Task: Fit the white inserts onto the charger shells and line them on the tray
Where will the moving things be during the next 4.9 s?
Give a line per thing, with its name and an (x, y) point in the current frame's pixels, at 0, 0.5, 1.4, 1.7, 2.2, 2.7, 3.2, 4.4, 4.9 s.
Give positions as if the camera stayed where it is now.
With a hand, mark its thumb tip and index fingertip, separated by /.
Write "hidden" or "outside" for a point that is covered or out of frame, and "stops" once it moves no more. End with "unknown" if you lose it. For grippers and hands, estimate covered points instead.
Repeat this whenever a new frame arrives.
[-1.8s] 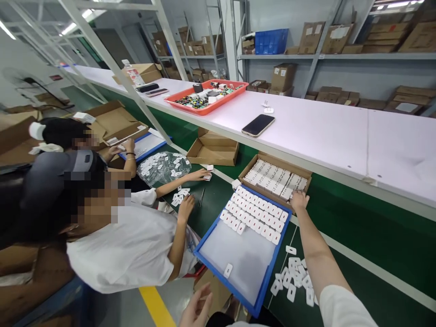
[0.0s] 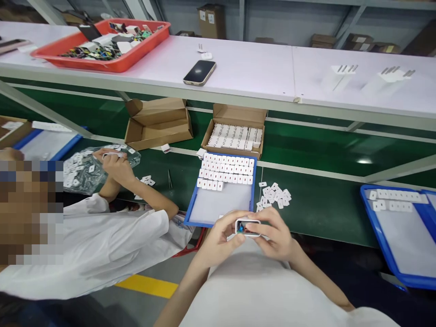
white charger shell: (247, 227) (241, 232) (233, 226) (234, 226) (239, 228) (237, 226) (232, 224) (237, 232) (247, 229)
white slotted insert: hidden hidden hidden hidden hidden hidden hidden (270, 174) (275, 213)
left hand: (245, 234)/(252, 216) (243, 231)/(246, 221) (235, 225)/(238, 217) (239, 238)/(237, 212) (245, 241)/(242, 214) (245, 237)/(241, 214) (237, 233)/(238, 214) (245, 248)/(242, 217) (254, 245)/(253, 214)
right hand: (255, 233)/(248, 227) (246, 238)/(245, 229) (243, 230)/(237, 220) (241, 231)/(232, 224) (247, 234)/(236, 228) (247, 229)/(238, 228) (240, 232)/(231, 229) (268, 177)/(269, 173) (282, 216)/(278, 212)

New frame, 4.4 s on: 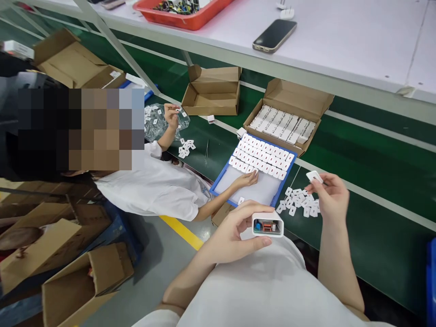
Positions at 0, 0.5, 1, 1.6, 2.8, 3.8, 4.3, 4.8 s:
white charger shell: (268, 225) (280, 228) (275, 231) (271, 230) (232, 221) (160, 249) (168, 249) (191, 260)
white slotted insert: (314, 177) (327, 228) (276, 232) (273, 230) (232, 220) (160, 249) (168, 250) (192, 263)
metal tweezers: (207, 149) (207, 149) (207, 149) (207, 149) (207, 149) (208, 139) (231, 199) (257, 321)
left hand: (273, 245)/(278, 212) (283, 247)/(293, 215) (282, 253)/(292, 222) (276, 255)/(288, 220) (232, 224)/(241, 212) (156, 247)/(170, 231) (166, 260)/(178, 231) (194, 278)/(199, 243)
right hand: (310, 180)/(313, 176) (335, 236)/(335, 231) (291, 245)/(282, 243) (286, 244)/(275, 240) (250, 185)/(248, 177) (190, 136)/(195, 140) (197, 228)/(190, 228) (203, 292)/(165, 309)

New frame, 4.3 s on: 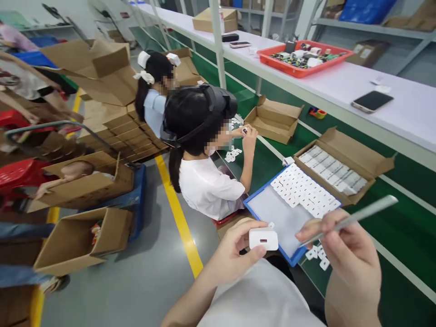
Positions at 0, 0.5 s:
white charger shell: (263, 240) (294, 261)
white slotted insert: (263, 241) (295, 265)
metal tweezers: (349, 221) outside
left hand: (266, 250)/(270, 228) (298, 281)/(304, 248)
right hand: (322, 233)/(318, 230) (330, 298)/(328, 294)

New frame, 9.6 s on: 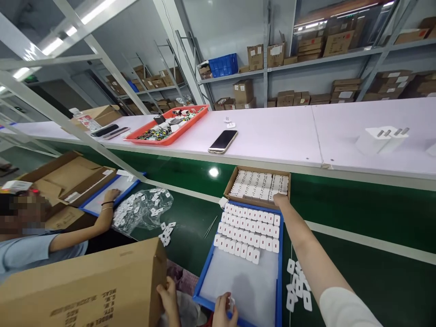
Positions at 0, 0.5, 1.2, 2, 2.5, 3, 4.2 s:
white charger shell: (277, 199) (278, 200) (227, 301) outside outside outside outside
white slotted insert: (231, 302) (244, 301) (241, 312) (258, 297) outside outside outside
left hand: (234, 303)/(234, 294) (249, 303)/(246, 291) (239, 308)/(235, 291) outside outside outside outside
right hand: (271, 200)/(274, 199) (277, 196)/(279, 198) (253, 302)/(251, 293) (261, 298)/(264, 290) outside outside outside

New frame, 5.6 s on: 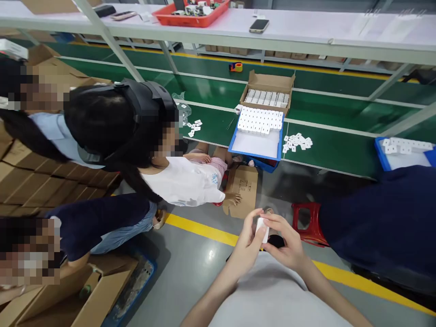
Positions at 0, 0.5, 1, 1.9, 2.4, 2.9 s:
white charger shell: (262, 229) (310, 195) (347, 177) (344, 181) (295, 199) (251, 174)
white slotted insert: (263, 231) (311, 195) (347, 178) (348, 187) (296, 205) (253, 178)
left hand: (263, 226)/(262, 211) (313, 198)/(309, 183) (349, 180)/(339, 169) (342, 186)/(339, 174) (291, 199)/(296, 188) (248, 176)/(251, 169)
right hand: (262, 243)/(263, 224) (308, 209)/(320, 184) (345, 190)/(362, 171) (354, 185)/(346, 175) (307, 202)/(304, 193) (256, 170)/(257, 171)

